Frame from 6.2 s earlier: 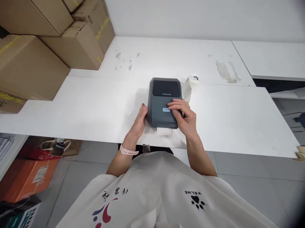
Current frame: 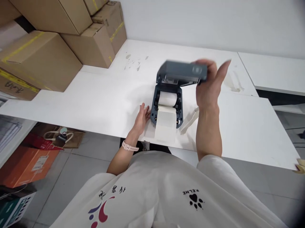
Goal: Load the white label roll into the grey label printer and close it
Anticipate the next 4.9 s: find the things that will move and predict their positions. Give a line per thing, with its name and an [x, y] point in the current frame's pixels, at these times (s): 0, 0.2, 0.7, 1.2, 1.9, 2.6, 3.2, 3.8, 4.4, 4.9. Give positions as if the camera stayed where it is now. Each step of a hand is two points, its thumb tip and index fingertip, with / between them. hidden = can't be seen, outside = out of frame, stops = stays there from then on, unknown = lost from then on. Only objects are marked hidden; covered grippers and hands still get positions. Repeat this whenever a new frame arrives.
grey label printer: [169, 95] [169, 103] [169, 104] [169, 104] [168, 105] [168, 105] [169, 88] stops
large white label roll: [168, 99] [168, 99] [168, 99] [168, 99] [168, 99] [168, 99] [168, 99] [165, 99] [200, 85] [194, 90]
small white label roll: [197, 111] [197, 111] [197, 111] [197, 111] [197, 111] [197, 111] [197, 111] [197, 111] [200, 109] [203, 107]
left hand: [143, 105]/[144, 102] [147, 104]/[146, 99] [160, 109]/[154, 101] [164, 132]/[154, 138] [149, 122]/[149, 118] [147, 115]/[150, 105] [157, 103]/[153, 88] [157, 103]/[151, 87] stops
right hand: [222, 64]/[189, 61] [180, 109]/[178, 102] [176, 114]/[183, 103] [175, 112]/[185, 100] [170, 108]/[186, 95] [189, 114]/[186, 103] [196, 50]/[218, 23] [165, 107]/[160, 91] [193, 91]/[197, 79] [202, 112]/[200, 103]

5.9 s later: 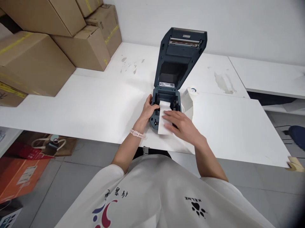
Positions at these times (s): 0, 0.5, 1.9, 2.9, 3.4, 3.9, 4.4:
grey label printer: [168, 92] [168, 92] [168, 92] [170, 94] [169, 108] stops
left hand: [159, 106]/[151, 93] [161, 105]/[151, 93] [162, 106]/[153, 93] [166, 128]/[152, 109] unknown
right hand: [164, 125]/[161, 115] [166, 129]/[161, 122] [169, 129]/[162, 122] [222, 41]/[196, 39] [175, 116]/[191, 99] [174, 115]/[182, 102] [171, 113]/[185, 95]

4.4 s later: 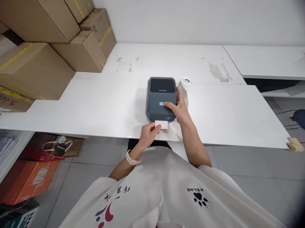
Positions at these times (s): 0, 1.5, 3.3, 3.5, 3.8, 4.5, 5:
grey label printer: [162, 99] [162, 85] stops
large white label roll: [186, 84] [186, 84] hidden [179, 81] [159, 94] stops
left hand: [161, 125]/[158, 134] [152, 101]/[149, 88] [152, 102]/[145, 89] [152, 102]/[146, 90] [152, 103]/[147, 88] [152, 102]/[147, 88] [152, 100]/[149, 96]
right hand: [164, 104]/[177, 86] [160, 86]/[155, 86] unknown

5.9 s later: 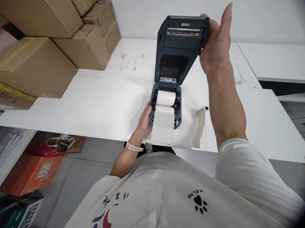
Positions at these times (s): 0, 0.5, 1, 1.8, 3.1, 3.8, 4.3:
grey label printer: [169, 87] [168, 102] [168, 101] [168, 101] [170, 100] [166, 87] [166, 87]
right hand: [233, 8]/[201, 14] [177, 114]/[192, 98] [177, 112]/[183, 98] [177, 112]/[183, 100] [196, 106]/[190, 93] [190, 22]/outside [161, 104]/[156, 93]

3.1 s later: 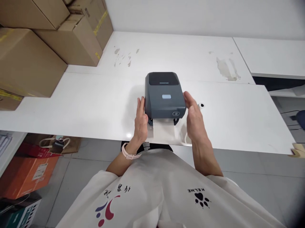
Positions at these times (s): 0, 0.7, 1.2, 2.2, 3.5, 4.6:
grey label printer: [165, 98] [161, 84] stops
large white label roll: [161, 95] [161, 95] [158, 95] [192, 81] stops
small white label roll: [201, 106] [201, 106] [201, 106] [201, 106] [158, 98] [159, 99]
left hand: [144, 112]/[144, 96] [150, 101]/[147, 85] [149, 101]/[149, 86] [149, 102]/[148, 85] [152, 101]/[146, 85] [154, 100]/[146, 85]
right hand: [191, 104]/[185, 90] [184, 13]/outside [157, 102]/[151, 90] [192, 88]/[195, 75] [160, 129]/[157, 114] [162, 124]/[155, 117]

